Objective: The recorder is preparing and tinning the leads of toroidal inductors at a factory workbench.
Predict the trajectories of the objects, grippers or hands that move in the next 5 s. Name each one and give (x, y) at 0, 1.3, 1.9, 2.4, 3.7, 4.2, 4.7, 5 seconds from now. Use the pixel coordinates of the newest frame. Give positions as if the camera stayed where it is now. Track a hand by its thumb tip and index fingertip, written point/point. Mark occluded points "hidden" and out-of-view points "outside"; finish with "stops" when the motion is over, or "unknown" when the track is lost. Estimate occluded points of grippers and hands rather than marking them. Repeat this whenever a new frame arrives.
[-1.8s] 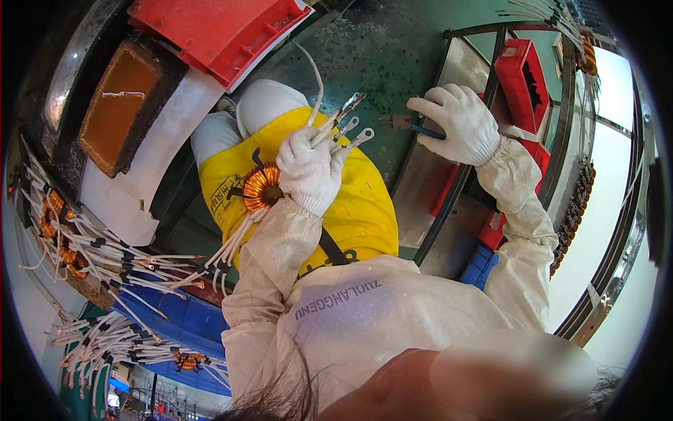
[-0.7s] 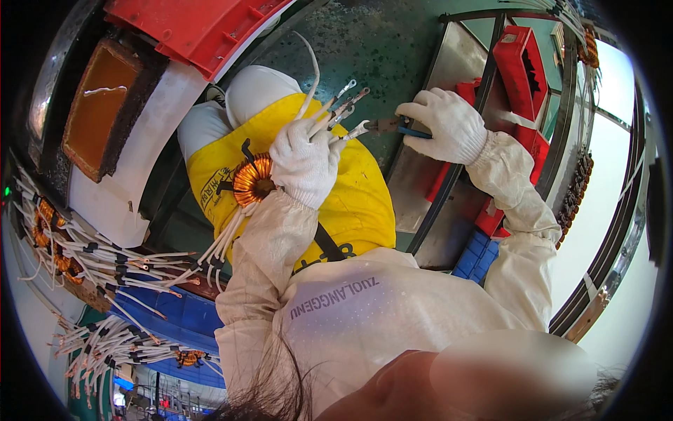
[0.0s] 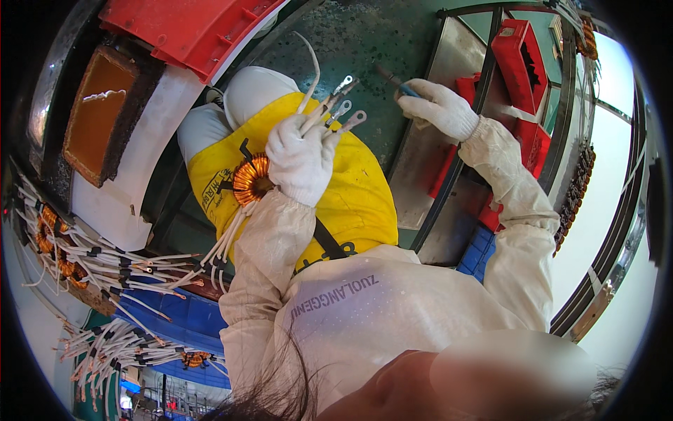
copper toroidal inductor with white leads: (253, 180) (257, 181) (262, 184) (236, 188) (260, 181) (260, 183) (321, 134) (288, 131)
blue-handled cutting pliers: (399, 84) (383, 75) (392, 83) (354, 95) (98, 218) stops
left hand: (332, 139)/(322, 132) (326, 149)/(322, 139) (330, 148)/(326, 123) (313, 149)/(296, 120) (235, 244)/(219, 228) (205, 243)/(194, 227) (189, 249)/(182, 214) (240, 194)/(221, 172)
right hand: (402, 111)/(401, 101) (370, 92)/(359, 86) (372, 104)/(368, 92) (344, 120)/(339, 89) (278, 189)/(250, 185) (276, 172)/(236, 180) (341, 154)/(300, 130) (314, 145)/(251, 121)

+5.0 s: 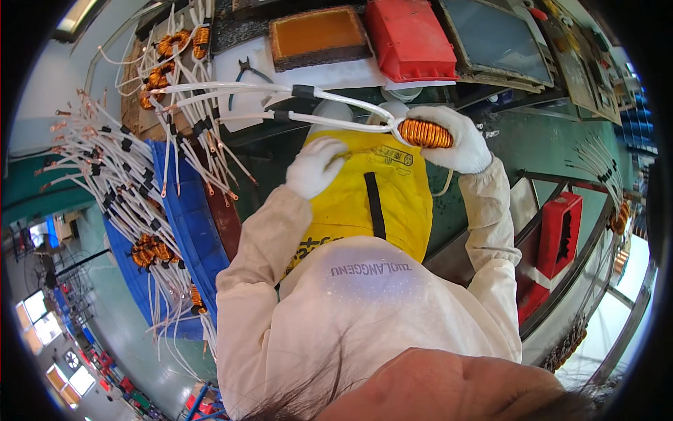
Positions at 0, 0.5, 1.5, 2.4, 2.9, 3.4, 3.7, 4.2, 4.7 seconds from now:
copper toroidal inductor with white leads: (425, 134) (425, 165) (409, 172) (411, 176) (416, 180) (418, 174) (418, 174) (416, 170) (422, 175)
left hand: (339, 164)/(342, 141) (326, 135)/(327, 107) (287, 97)/(300, 99) (236, 82)/(262, 90) (224, 94)/(260, 104) (240, 135)/(260, 124) (219, 137)/(249, 125) (229, 126)/(256, 117) (278, 98)/(282, 84)
right hand: (429, 151)/(414, 114) (426, 184)/(416, 151) (408, 190)/(402, 157) (412, 194)/(407, 161) (416, 199)/(409, 166) (417, 194)/(413, 158) (418, 191)/(414, 157) (416, 188)/(412, 155) (420, 195)/(418, 160)

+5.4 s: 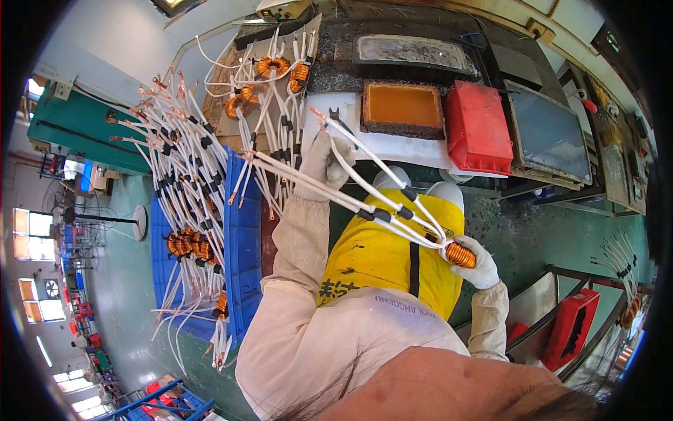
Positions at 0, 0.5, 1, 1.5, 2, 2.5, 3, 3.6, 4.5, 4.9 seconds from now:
left hand: (317, 133)/(342, 148) (327, 126)/(351, 137) (330, 145)/(352, 155) (351, 154)/(377, 173) (360, 185)/(367, 180) (341, 186)/(367, 192) (341, 193)/(368, 197) (298, 168)/(324, 166) (395, 169)/(413, 184) (404, 158)/(419, 172)
right hand: (454, 273)/(458, 240) (452, 272)/(456, 243) (452, 276)/(458, 246) (450, 273)/(454, 243) (452, 274)/(457, 243) (453, 270)/(459, 241) (454, 266)/(462, 237) (457, 265)/(465, 235) (459, 259)/(479, 245) (462, 258)/(483, 245)

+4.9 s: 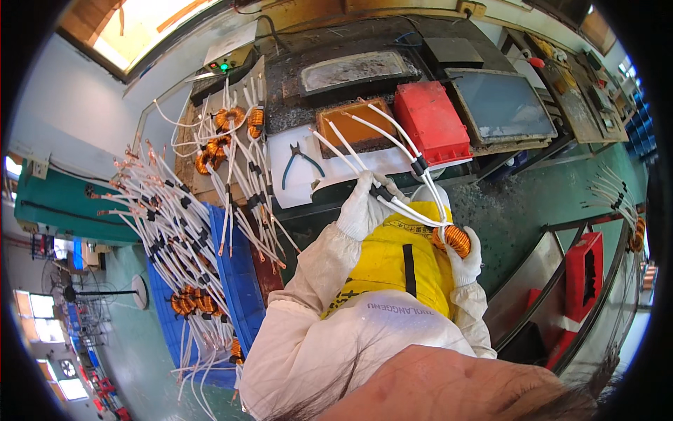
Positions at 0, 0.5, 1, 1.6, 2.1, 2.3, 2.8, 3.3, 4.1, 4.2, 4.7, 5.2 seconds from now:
copper toroidal inductor with white leads: (454, 240) (454, 240) (456, 236) (456, 236) (454, 235) (454, 236) (455, 235) (459, 237) (470, 145) (469, 145) (467, 139) (466, 137)
left hand: (366, 173)/(382, 183) (370, 159)/(386, 169) (371, 160)/(386, 170) (371, 159)/(387, 170) (369, 160)/(385, 168) (369, 160)/(384, 169) (372, 159)/(385, 169) (372, 153)/(388, 166) (355, 83)/(370, 89) (356, 85)/(370, 89) (356, 78)/(370, 82) (357, 77)/(372, 81)
right hand: (450, 248)/(466, 230) (450, 250)/(468, 232) (453, 247)/(469, 229) (453, 248)/(469, 230) (452, 247)/(468, 228) (452, 248)/(468, 229) (452, 248)/(468, 229) (453, 249)/(469, 231) (466, 158)/(478, 133) (467, 157)/(478, 132) (467, 148)/(474, 122) (467, 146)/(474, 119)

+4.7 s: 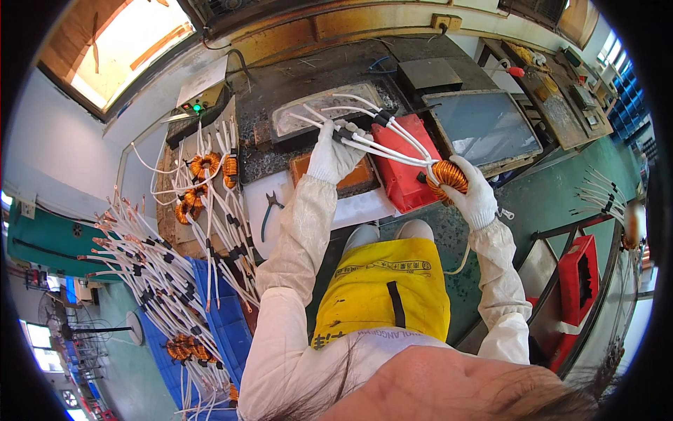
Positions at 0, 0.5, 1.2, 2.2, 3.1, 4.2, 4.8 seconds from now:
copper toroidal inductor with white leads: (448, 179) (447, 176) (446, 168) (446, 166) (445, 166) (447, 166) (467, 177)
left hand: (328, 121)/(343, 125) (329, 118)/(345, 122) (336, 113)/(349, 115) (337, 112)/(349, 114) (336, 110)/(349, 113) (335, 112)/(352, 113) (353, 108)/(373, 111)
right hand: (448, 188)/(455, 158) (449, 185)/(455, 155) (449, 174)/(454, 145) (448, 168)/(452, 141) (449, 168)/(452, 141) (450, 169)/(452, 140) (470, 183)/(477, 152)

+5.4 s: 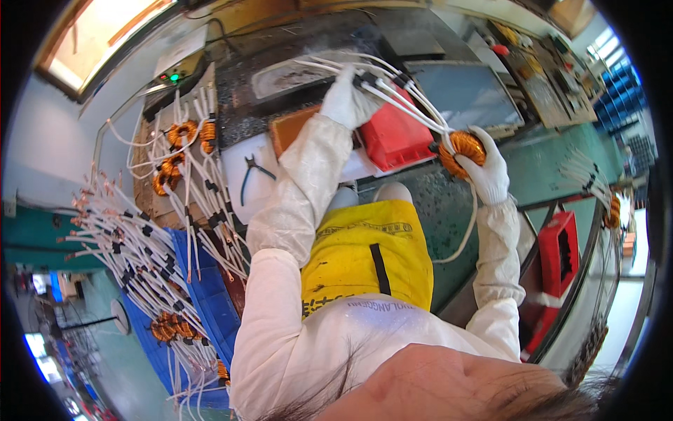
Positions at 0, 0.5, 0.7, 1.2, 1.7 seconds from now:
copper toroidal inductor with white leads: (463, 153) (440, 139) (440, 124) (450, 137) (491, 183)
left hand: (351, 65)/(371, 69) (341, 36)/(356, 49) (353, 32)/(364, 43) (429, 70)/(433, 70) (504, 131)/(508, 132)
right hand: (462, 158)/(473, 131) (434, 144)/(454, 125) (433, 133)/(454, 115) (443, 142)/(469, 130) (480, 187)/(506, 184)

